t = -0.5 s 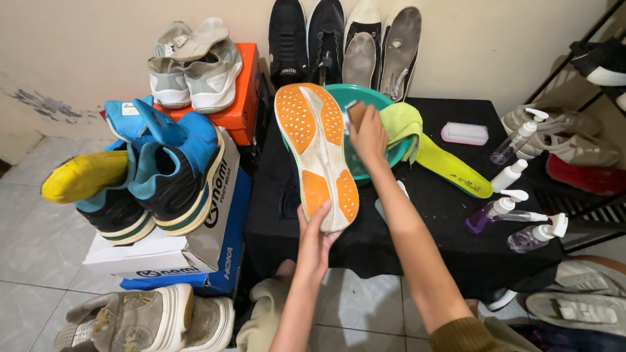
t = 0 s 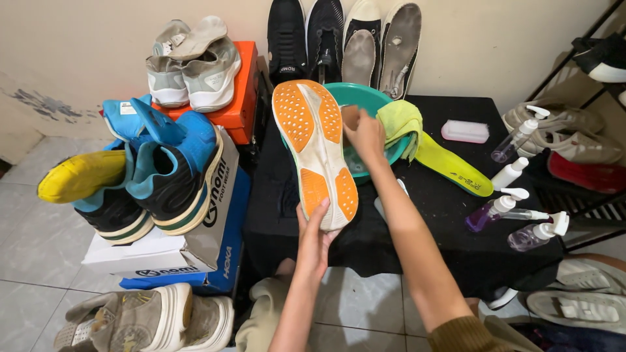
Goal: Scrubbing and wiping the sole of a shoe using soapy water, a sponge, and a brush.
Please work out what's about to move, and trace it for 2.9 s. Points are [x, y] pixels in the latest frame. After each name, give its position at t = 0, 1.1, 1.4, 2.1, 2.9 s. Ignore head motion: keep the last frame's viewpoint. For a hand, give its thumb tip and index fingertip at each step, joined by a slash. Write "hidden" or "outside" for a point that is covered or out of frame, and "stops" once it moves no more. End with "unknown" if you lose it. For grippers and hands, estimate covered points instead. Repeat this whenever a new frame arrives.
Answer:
white sneaker with orange sole patches: [314, 153] [313, 153] [312, 152] [351, 160] [347, 164]
wooden scrub brush with white bristles: [350, 118] [355, 102] [371, 115] [437, 205] [443, 131]
left hand: [327, 197]/[314, 189] [329, 199]/[314, 190] [330, 203]/[319, 189] [368, 226]/[344, 204] [363, 220]/[349, 203]
right hand: [343, 127]/[357, 119] [344, 114]/[358, 95] [359, 123]/[374, 100] [442, 200]/[433, 196] [449, 125]/[451, 112]

